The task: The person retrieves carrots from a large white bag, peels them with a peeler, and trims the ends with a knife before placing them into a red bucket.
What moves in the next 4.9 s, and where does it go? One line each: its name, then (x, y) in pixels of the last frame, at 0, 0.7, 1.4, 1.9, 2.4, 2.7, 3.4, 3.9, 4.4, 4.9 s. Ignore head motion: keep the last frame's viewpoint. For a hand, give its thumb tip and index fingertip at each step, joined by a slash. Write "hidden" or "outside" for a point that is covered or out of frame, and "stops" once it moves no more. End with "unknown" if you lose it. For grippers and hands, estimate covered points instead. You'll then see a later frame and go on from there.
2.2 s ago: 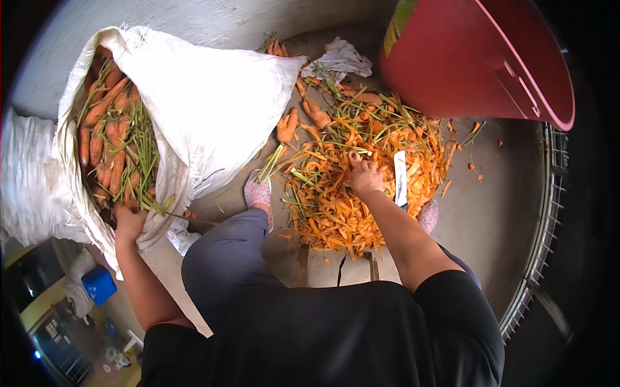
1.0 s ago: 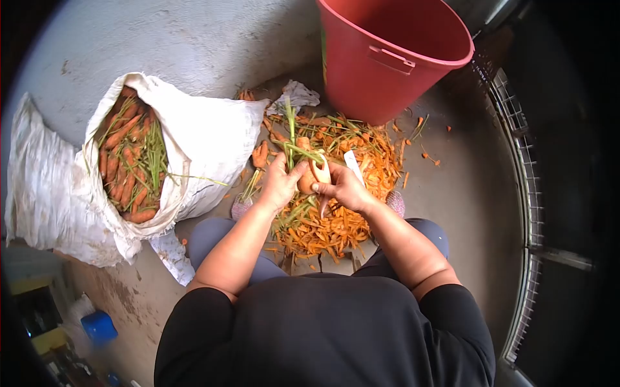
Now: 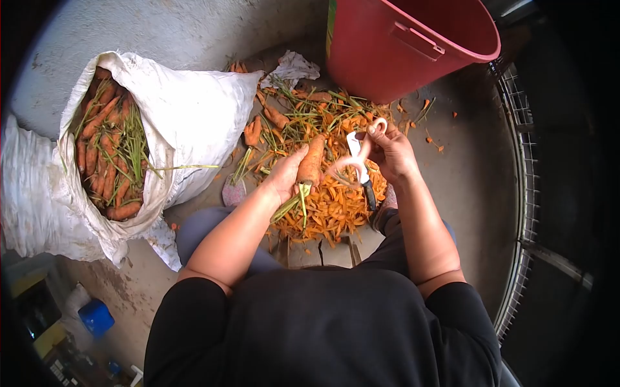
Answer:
short thick carrot: (310, 163) (315, 169) (316, 173) (314, 173) (319, 175) (316, 170) (320, 175) (318, 181) (312, 172) (319, 176)
pale pink Y-shaped peeler: (356, 158) (371, 132) (339, 160) (346, 142) (337, 167) (367, 138) (336, 170) (353, 156) (367, 127) (334, 171)
left hand: (305, 144)/(322, 155) (312, 154)/(333, 160) (309, 157)/(326, 157) (309, 156)/(325, 164) (313, 158)/(330, 164) (311, 156)/(327, 167) (312, 157)/(331, 168) (317, 164)/(342, 179) (308, 160)/(323, 163) (311, 161)/(329, 167)
right hand: (372, 126)/(369, 126) (399, 117)/(397, 119) (359, 135)/(357, 133) (364, 132)/(366, 130) (355, 140)/(352, 140) (389, 121)/(387, 121) (352, 139)/(348, 140) (372, 124)/(371, 127) (393, 114)/(385, 118) (341, 142)/(353, 152)

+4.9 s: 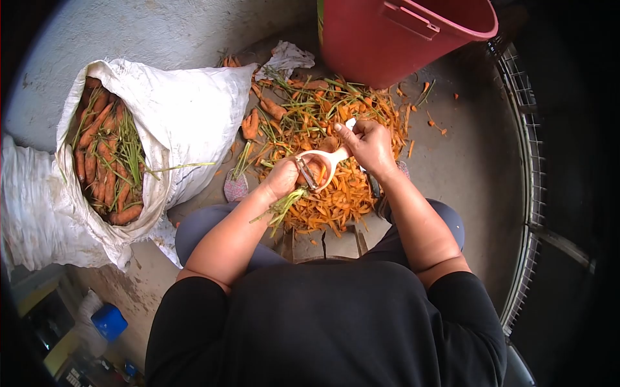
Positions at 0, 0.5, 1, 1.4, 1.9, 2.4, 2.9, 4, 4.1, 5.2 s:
pale pink Y-shaped peeler: (331, 160) (332, 164) (331, 173) (330, 172) (337, 162) (353, 137) (365, 123) (339, 157) (360, 125) (331, 164)
right hand: (337, 130)/(350, 139) (349, 127)/(355, 131) (338, 138)/(345, 139) (342, 134)/(346, 136) (348, 125)/(352, 130) (373, 109)/(374, 119) (385, 107)/(387, 116) (354, 120)/(358, 126) (384, 104)/(385, 111) (339, 124)/(349, 129)

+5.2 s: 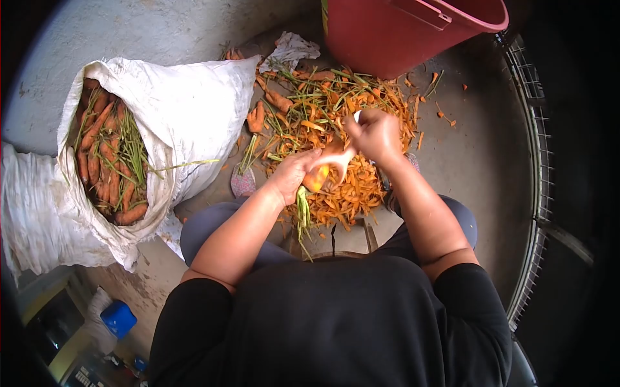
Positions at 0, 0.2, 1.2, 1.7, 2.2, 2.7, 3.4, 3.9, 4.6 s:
pale pink Y-shaped peeler: (341, 160) (370, 121) (352, 150) (372, 121) (367, 125) (342, 159) (363, 123) (350, 132) (340, 142)
left hand: (318, 149)/(331, 153) (316, 149)/(327, 155) (318, 150)/(332, 156) (318, 150)/(336, 157) (318, 152)/(333, 161) (319, 149)/(331, 154) (316, 150)/(329, 159) (310, 149)/(317, 156) (317, 167)/(315, 158)
right hand: (349, 117)/(360, 123) (386, 92)/(394, 105) (364, 111)/(373, 120) (392, 97)/(397, 108) (385, 99)/(389, 110) (351, 121)/(358, 128) (380, 101)/(384, 110) (369, 130)/(384, 137) (367, 172)/(378, 161)

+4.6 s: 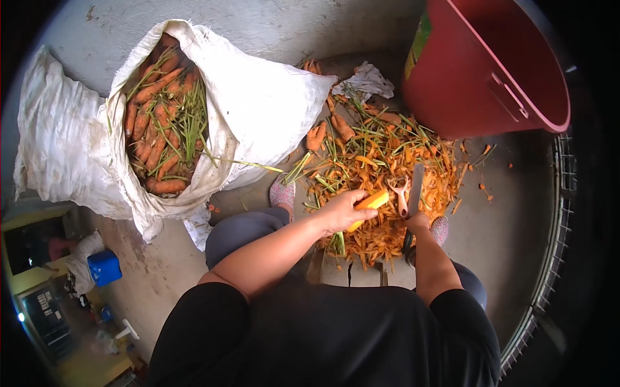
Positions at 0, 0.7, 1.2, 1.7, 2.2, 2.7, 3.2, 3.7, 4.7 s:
short thick carrot: (367, 207) (392, 212) (397, 205) (396, 205) (390, 201) (371, 196) (374, 203) (389, 188) (387, 212)
large black-handled knife: (414, 205) (440, 208) (437, 191) (433, 189) (420, 188) (408, 183) (391, 189) (413, 180) (395, 187)
left hand: (376, 213)/(373, 202) (399, 227)/(407, 206) (404, 220)/(408, 199) (404, 219)/(406, 197) (394, 210)/(400, 193) (380, 177)/(383, 181) (383, 178)/(388, 183) (392, 175)/(391, 176) (391, 232)/(395, 221)
right hand: (404, 224)/(416, 216) (418, 219)/(425, 210) (407, 215)/(419, 206) (407, 211)/(425, 204) (406, 198)/(409, 208) (392, 222)/(418, 207) (385, 222)/(413, 210) (403, 202)/(406, 209) (393, 224)/(407, 213)

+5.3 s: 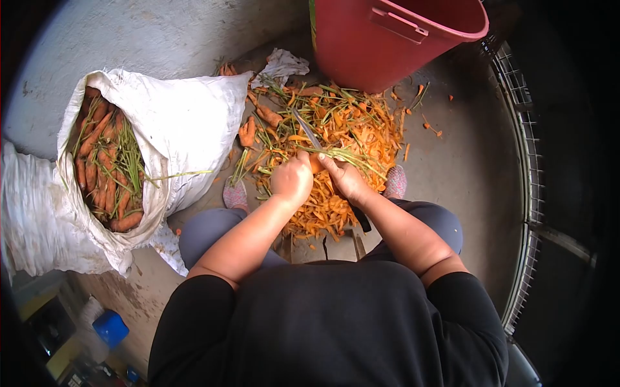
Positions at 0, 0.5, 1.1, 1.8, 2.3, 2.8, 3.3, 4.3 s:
short thick carrot: (310, 164) (311, 183) (443, 12) hidden hidden hidden hidden hidden
long carrot: (126, 222) (126, 222) hidden hidden (125, 220) (120, 154) (306, 150) (296, 135)
pale pink Y-shaped peeler: hidden (340, 152) (340, 152) (340, 152) (339, 155) (332, 140) (359, 110) (351, 103)
large black-handled knife: (321, 152) (345, 174) (373, 236) (340, 184) (334, 203) stops
left hand: (305, 167)/(300, 165) (311, 199)/(304, 191) (232, 180)/(207, 143) (133, 205)/(133, 203) (140, 195)/(133, 190) (100, 167)/(98, 162) (253, 142)/(256, 134) (293, 148)/(302, 148)
right hand: (321, 156)/(324, 169) (342, 163)/(345, 181) (369, 221)/(363, 234) (330, 204)/(342, 194) (340, 166)/(348, 161) (331, 157)/(336, 154) (353, 134)/(354, 139) (363, 111)/(366, 109)

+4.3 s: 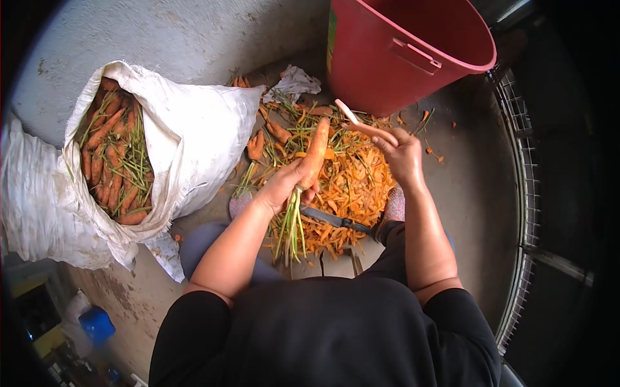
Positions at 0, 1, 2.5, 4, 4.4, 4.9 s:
long carrot: (314, 155) (315, 179) (317, 188) (323, 189) (317, 190) (321, 186)
pale pink Y-shaped peeler: (363, 127) (326, 179) (376, 129) (384, 126) (342, 156) (325, 191)
left hand: (309, 166)/(316, 167) (303, 174)/(318, 185) (310, 174)/(321, 175) (307, 175)/(324, 185) stops
right hand: (377, 136)/(379, 135) (342, 158)/(338, 160) (398, 122)/(395, 124) (404, 119)/(403, 121) (361, 142)/(358, 145) (339, 169)/(336, 169)

